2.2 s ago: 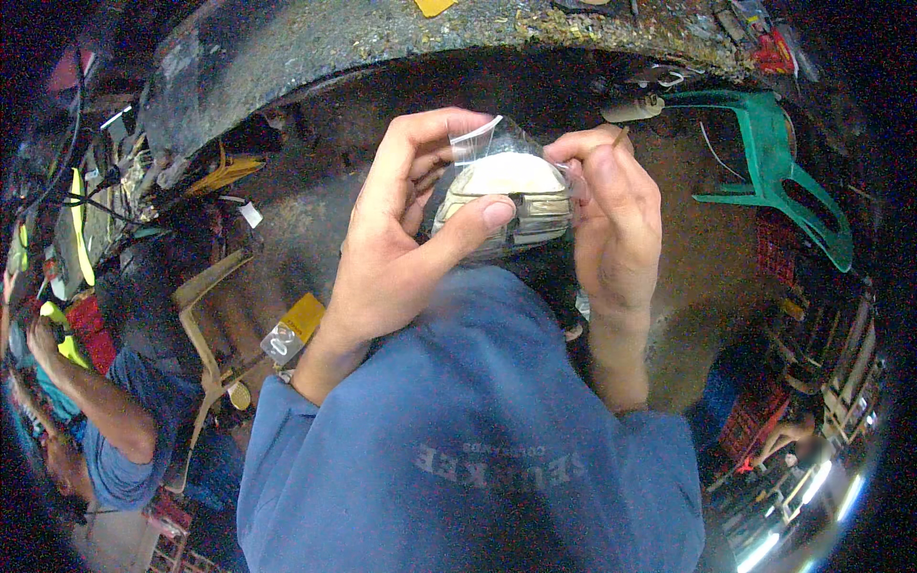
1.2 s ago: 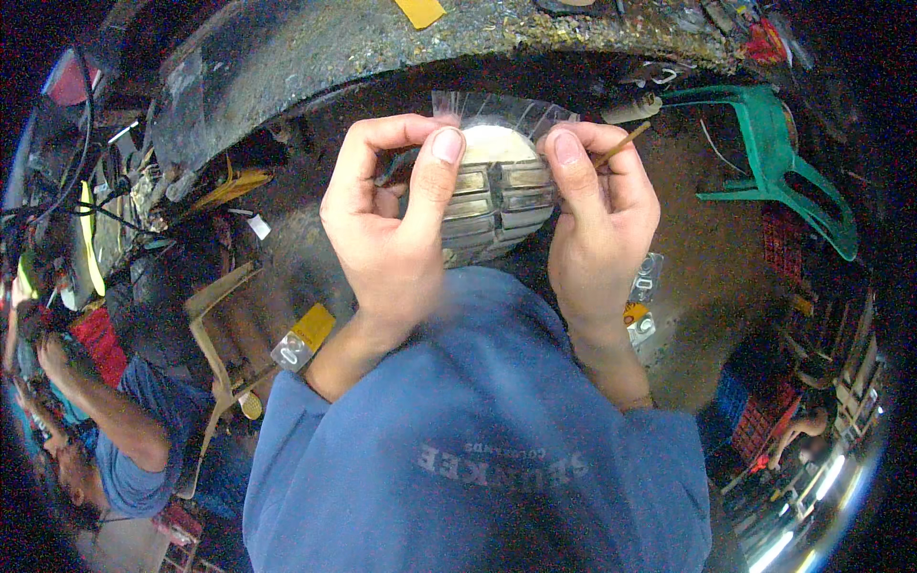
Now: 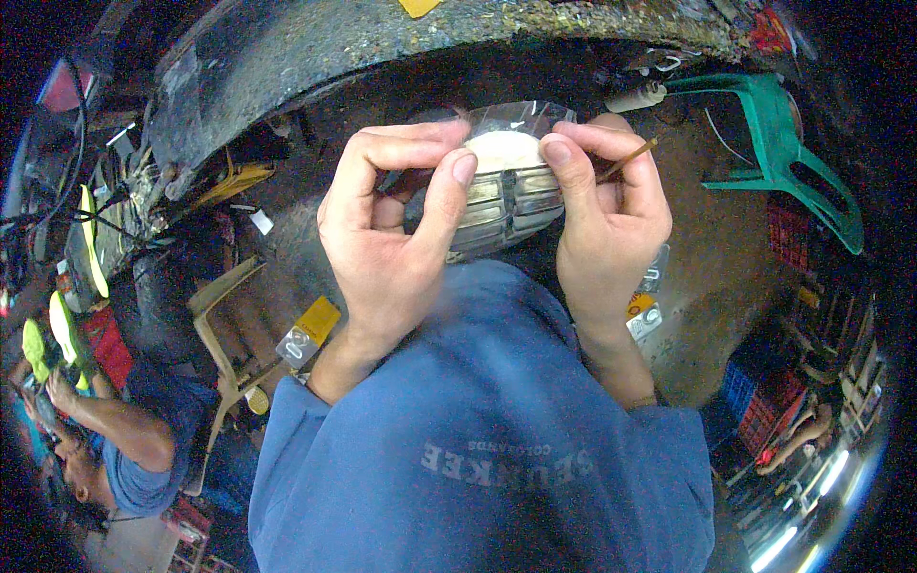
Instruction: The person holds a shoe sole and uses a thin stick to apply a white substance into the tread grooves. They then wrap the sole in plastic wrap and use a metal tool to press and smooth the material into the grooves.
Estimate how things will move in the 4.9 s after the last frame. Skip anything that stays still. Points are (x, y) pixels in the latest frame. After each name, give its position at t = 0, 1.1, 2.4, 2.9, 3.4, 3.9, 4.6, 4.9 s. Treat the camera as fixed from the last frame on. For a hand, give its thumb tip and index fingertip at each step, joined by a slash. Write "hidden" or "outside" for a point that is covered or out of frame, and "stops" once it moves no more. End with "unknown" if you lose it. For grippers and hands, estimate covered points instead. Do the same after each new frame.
dark sneaker with white-tipped sole: (504, 195) (490, 207) (494, 246) (497, 250) (499, 260) (504, 262) (490, 274) (488, 278)
clear plastic strip: (510, 117) (491, 130) (499, 220) (501, 229) (510, 245) (510, 253) (498, 252) (494, 258)
thin brass-colored stick: (620, 163) (595, 152) (590, 206) (581, 208) (585, 220) (583, 215) (567, 216) (561, 224)
left hand: (463, 164)/(445, 150) (441, 176)/(417, 152) (492, 260)/(468, 200) (491, 272)/(471, 226) (492, 280)/(471, 252) (500, 278)/(479, 257) (467, 246)/(424, 206) (474, 253)/(424, 209)
right hand: (548, 144)/(568, 127) (516, 178)/(528, 144) (511, 246)/(535, 213) (515, 255)/(534, 228) (518, 255)/(543, 238) (510, 254)/(546, 246) (499, 286)/(514, 238) (491, 295)/(508, 250)

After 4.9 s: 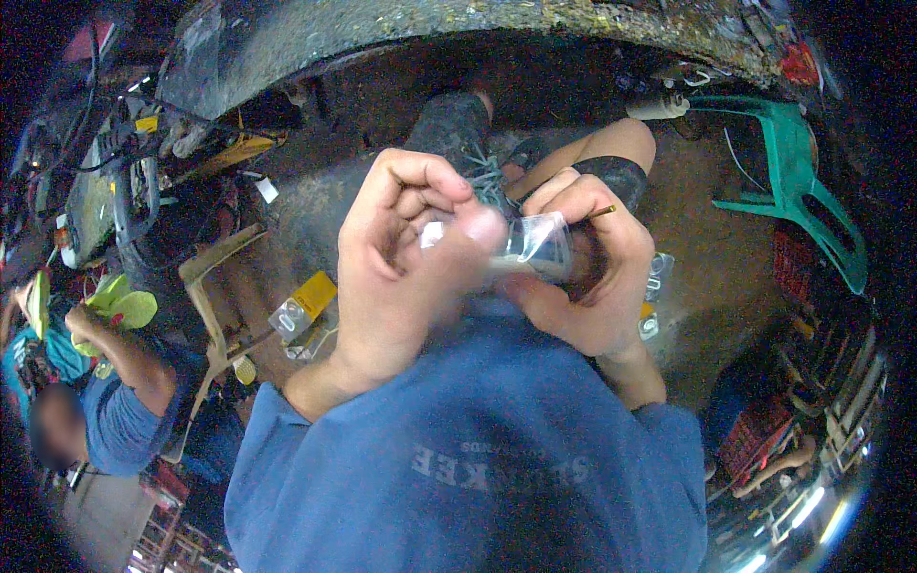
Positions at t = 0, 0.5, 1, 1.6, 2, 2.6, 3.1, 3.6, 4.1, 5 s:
dark sneaker with white-tipped sole: (513, 261) (504, 271) (502, 257) (501, 185) (505, 178) (497, 169) (509, 175) (523, 171) (529, 171) (529, 179)
clear plastic strip: (521, 241) (506, 256) (509, 236) (520, 128) (503, 114) (505, 96) (525, 111) (535, 119) (536, 125) (537, 127)
thin brass-colored stick: (592, 215) (605, 209) (591, 191) (607, 121) (613, 115) (621, 221) (574, 246) (574, 244) (569, 251) (577, 261)
left hand: (504, 233)/(455, 182) (480, 217)/(476, 177) (489, 204)/(465, 154) (481, 124)/(490, 76) (475, 162)/(478, 89) (459, 132)/(473, 74) (482, 158)/(486, 83) (501, 173)/(496, 97) (504, 186)/(487, 99) (506, 186)/(486, 93)
right hand: (511, 280)/(536, 234) (547, 252)/(565, 238) (504, 278)/(543, 212) (511, 200)/(550, 117) (595, 157)/(583, 82) (615, 228)/(606, 188) (508, 216)/(550, 196) (513, 217)/(547, 197) (527, 223)/(543, 196) (543, 221)/(559, 202)

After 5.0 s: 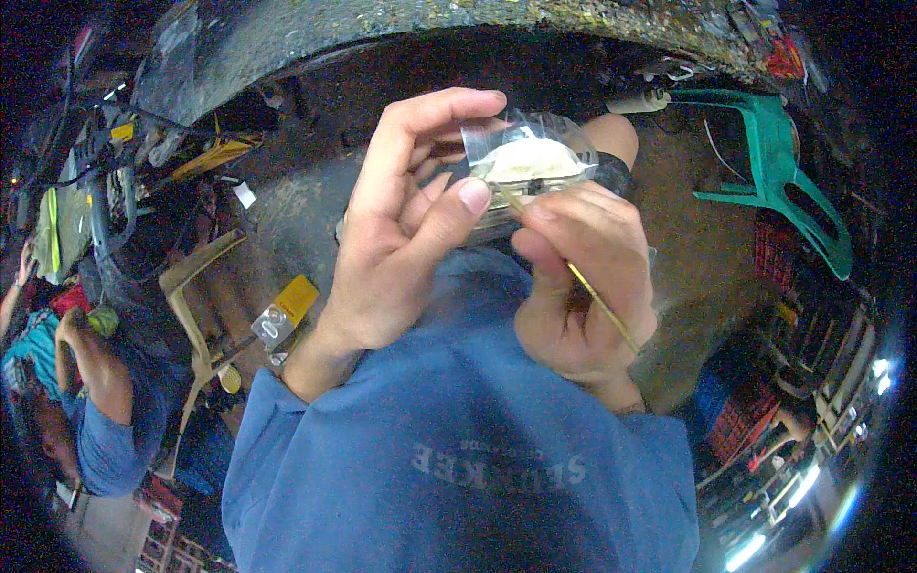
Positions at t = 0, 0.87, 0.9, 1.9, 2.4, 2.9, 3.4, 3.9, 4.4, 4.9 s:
dark sneaker with white-tipped sole: (519, 183) (504, 185) (506, 185) (503, 184) (499, 180) (496, 182) (488, 180) (488, 180) (491, 187) (490, 191)
clear plastic strip: (527, 129) (512, 129) (512, 130) (508, 126) (501, 123) (496, 125) (492, 127) (491, 128) (494, 135) (496, 140)
thin brass-colored stick: (570, 268) (574, 261) (575, 261) (591, 256) (600, 258) (612, 243) (613, 244) stops
left hand: (496, 191)/(473, 93) (486, 197)/(469, 99) (489, 198)/(472, 101) (483, 191)/(458, 79) (489, 184)/(465, 80) (493, 182)/(461, 82) (511, 188)/(469, 82) (514, 189)/(473, 82) (521, 198)/(477, 90) (522, 202)/(478, 92)
right hand: (535, 227)/(552, 207) (532, 240)/(544, 215) (531, 240)/(543, 216) (537, 229)/(556, 213) (537, 221)/(563, 206) (562, 212)/(581, 202) (590, 216)/(599, 200) (586, 216)/(596, 200) (582, 218)/(598, 203) (579, 221)/(593, 199)

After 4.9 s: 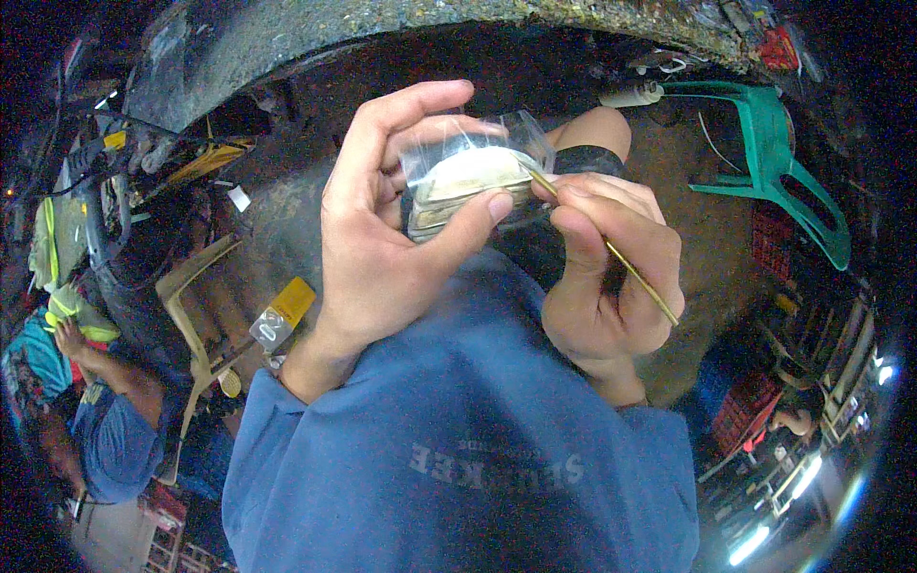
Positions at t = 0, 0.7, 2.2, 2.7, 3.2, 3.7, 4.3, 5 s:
dark sneaker with white-tipped sole: (470, 186) (481, 194) (502, 199) (515, 206) (487, 202) (471, 204) (476, 202) (512, 207)
clear plastic strip: (474, 135) (487, 145) (510, 151) (521, 166) (494, 153) (482, 161) (490, 157) (528, 160)
thin brass-colored stick: (599, 241) (609, 243) (640, 249) (655, 272) (590, 257) (563, 254) (567, 241) (618, 245)
left hand: (503, 196)/(455, 88) (515, 207)/(471, 95) (534, 211)/(491, 101) (530, 225)/(493, 108) (462, 174)/(464, 107) (449, 174)/(462, 111) (451, 173)/(464, 111) (489, 180)/(496, 111)
right hand: (559, 213)/(573, 191) (562, 214)/(571, 194) (610, 222)/(623, 201) (618, 245)/(624, 217) (541, 231)/(556, 207) (502, 226)/(525, 209) (512, 208)/(528, 198) (572, 220)/(578, 208)

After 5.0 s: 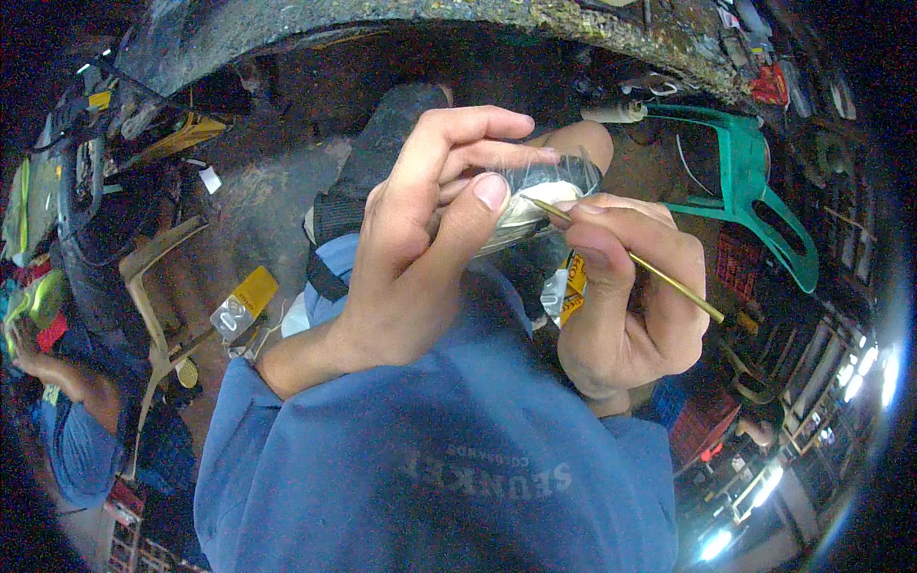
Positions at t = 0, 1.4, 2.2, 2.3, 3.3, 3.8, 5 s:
dark sneaker with white-tipped sole: (521, 212) (511, 202) (510, 207) (510, 207) (501, 232) (512, 258) (455, 212)
clear plastic strip: (542, 169) (525, 159) (524, 166) (524, 166) (529, 204) (529, 233) (468, 164)
thin brass-colored stick: (623, 256) (588, 273) (603, 265) (598, 269) (648, 278) (643, 294) (603, 203)
left hand: (509, 183)/(512, 118) (493, 173)/(500, 110) (499, 181)/(499, 115) (495, 179)/(495, 114) (514, 250)/(513, 181) (495, 224)/(490, 220) (427, 155)/(419, 149)
right hand: (584, 230)/(589, 219) (551, 244)/(558, 236) (548, 233)/(576, 222) (541, 239)/(572, 227) (650, 289)/(639, 237) (640, 320)/(642, 263) (592, 168)/(576, 144)

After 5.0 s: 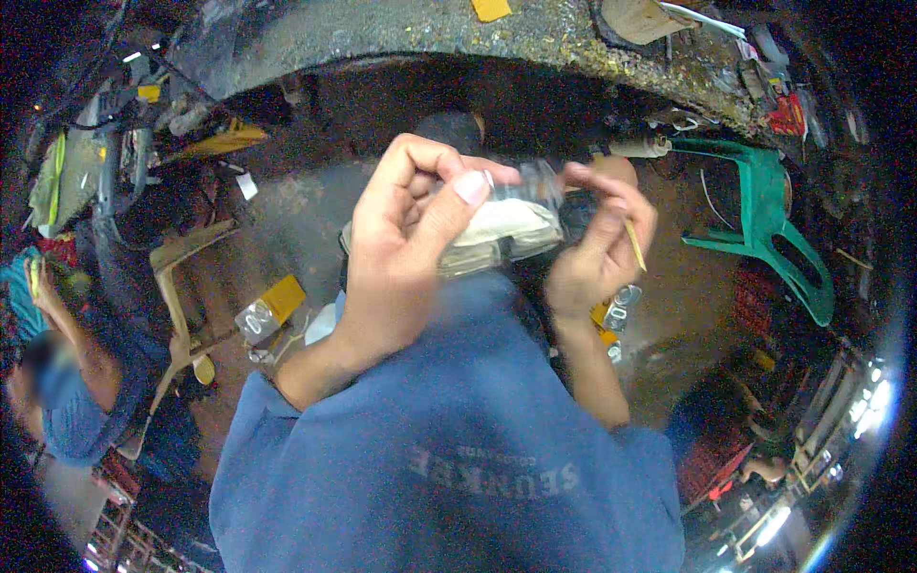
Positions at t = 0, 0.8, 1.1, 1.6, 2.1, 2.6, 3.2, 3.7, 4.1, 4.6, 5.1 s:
dark sneaker with white-tipped sole: (499, 229) (518, 206) (496, 177) (476, 183) (475, 168) (456, 143) (456, 171) (451, 170) (436, 151) (455, 164) (452, 170)
clear plastic strip: (513, 188) (570, 213) (536, 186) (505, 205) (499, 174) (473, 145) (471, 177) (464, 174) (448, 147) (476, 162) (464, 173)
thin brass-colored stick: (628, 229) (596, 179) (556, 136) (542, 138) (546, 121) (618, 201) (588, 221) (609, 168) (557, 217) (546, 234) (544, 242)
left hand: (478, 176)/(470, 171) (535, 218)/(520, 165) (513, 206)/(490, 141) (508, 245)/(481, 159) (490, 215)/(496, 167) (482, 174)/(477, 117) (477, 217)/(465, 138) (475, 215)/(453, 122) (466, 187)/(445, 109) (475, 207)/(467, 162) (473, 212)/(448, 127)
right hand: (619, 197)/(606, 175) (614, 165)/(568, 169) (576, 121)/(531, 133) (567, 135)/(521, 142) (565, 111)/(521, 111) (605, 206)/(607, 172) (577, 233)/(574, 186) (587, 161)/(585, 125) (520, 223)/(538, 192) (490, 237)/(530, 210) (483, 236)/(522, 210)

